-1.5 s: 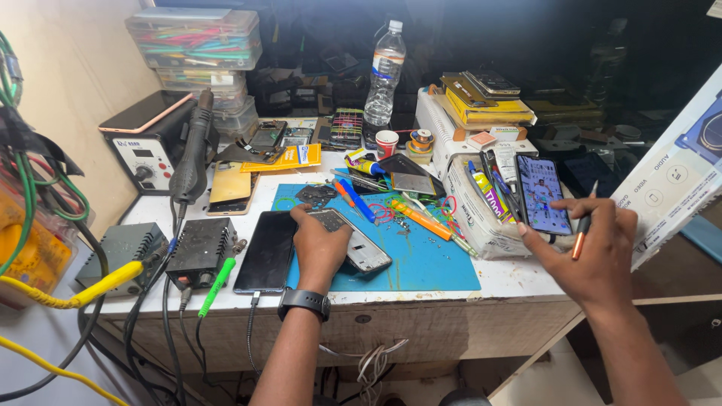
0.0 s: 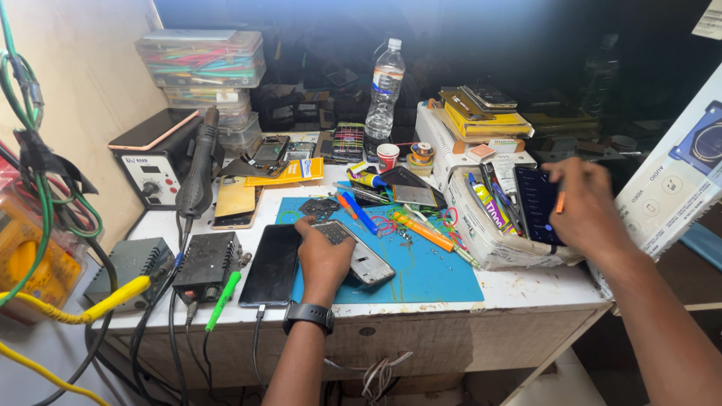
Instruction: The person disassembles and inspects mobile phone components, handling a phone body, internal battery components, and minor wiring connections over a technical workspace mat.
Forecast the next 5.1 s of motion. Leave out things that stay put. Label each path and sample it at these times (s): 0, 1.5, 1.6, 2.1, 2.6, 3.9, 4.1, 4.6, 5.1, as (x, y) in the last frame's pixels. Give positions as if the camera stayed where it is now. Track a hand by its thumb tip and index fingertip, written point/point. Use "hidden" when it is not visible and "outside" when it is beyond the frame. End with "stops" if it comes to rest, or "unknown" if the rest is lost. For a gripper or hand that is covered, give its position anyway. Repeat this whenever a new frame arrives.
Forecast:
thin orange-handled screwdriver: (561, 201) (606, 262) (553, 269) (431, 273) (429, 278) (422, 281) stops
right hand: (557, 209)/(555, 181) (571, 220)/(571, 228) (528, 237)/(519, 247) (410, 269)/(412, 270) (408, 273)/(412, 275) (399, 275)/(406, 276) (399, 275)/(404, 274) (400, 272)/(405, 273) (399, 269)/(407, 272)

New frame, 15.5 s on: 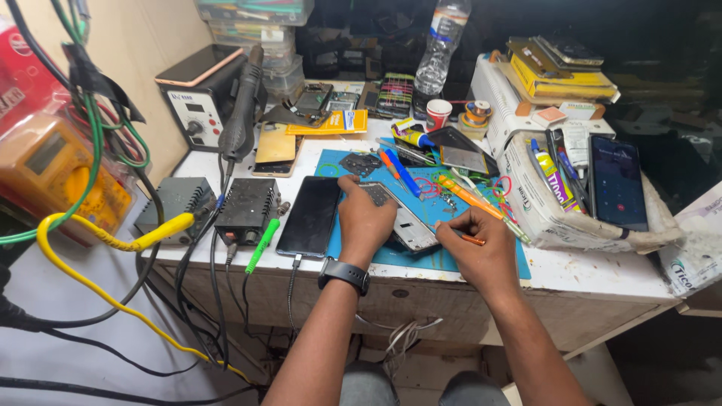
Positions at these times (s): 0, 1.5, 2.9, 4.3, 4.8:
thin orange-handled screwdriver: (465, 236) (460, 235) (456, 236) (456, 232) (452, 229)

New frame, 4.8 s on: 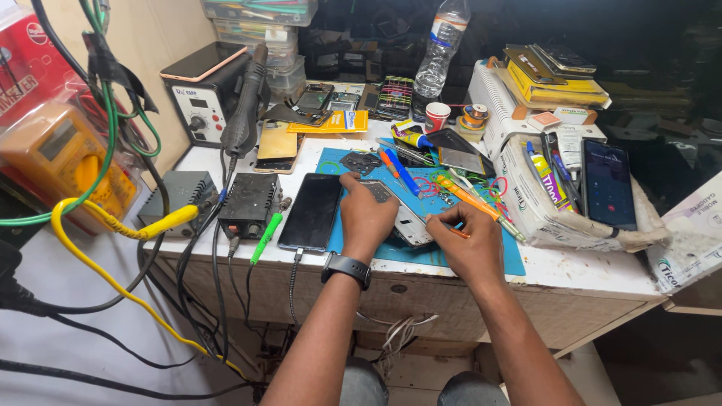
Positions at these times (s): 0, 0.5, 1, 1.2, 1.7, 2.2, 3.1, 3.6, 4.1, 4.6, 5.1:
opened silver phone body: (398, 213) (401, 216) (400, 214) (399, 213) (398, 215) (399, 209) (407, 217) (412, 226) stops
thin orange-handled screwdriver: (452, 229) (453, 229) (454, 234) (452, 234) (451, 234) (454, 225) (488, 225) (479, 245) (480, 241) (458, 211) hidden
left hand: (393, 199)/(356, 177) (393, 198)/(355, 177) (393, 198)/(355, 175) (394, 198)/(356, 176) (393, 200)/(355, 177) (402, 191)/(367, 158) (406, 193)/(376, 167) (402, 196)/(381, 180) (401, 196)/(380, 182) (395, 190)/(381, 180) (390, 182)/(382, 181)
right hand: (432, 223)/(442, 226) (432, 223)/(440, 224) (430, 226)/(438, 226) (430, 227)/(438, 226) (430, 228)/(435, 225) (426, 221)/(434, 211) (466, 196)/(454, 210) (455, 236)/(458, 234) (454, 229)/(457, 225) (453, 182)/(454, 173) (412, 150)/(413, 150)

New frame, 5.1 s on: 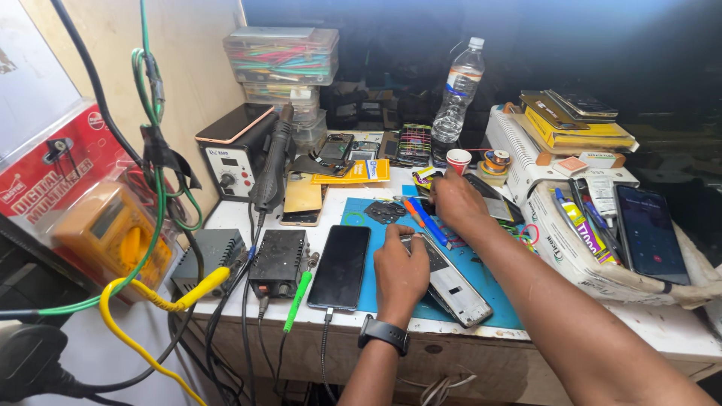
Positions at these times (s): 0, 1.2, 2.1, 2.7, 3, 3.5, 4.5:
silver metal tweezers: hidden (529, 300) (508, 299) (514, 300) (510, 292) (515, 282) (515, 291)
left hand: (418, 236)/(409, 233) (429, 247)/(406, 240) stops
right hand: (436, 198)/(436, 198) (489, 287)/(486, 274) (480, 288)/(482, 279) (482, 288)/(484, 280) (479, 284)/(482, 276) (476, 276)/(488, 279) (477, 281)/(487, 280)

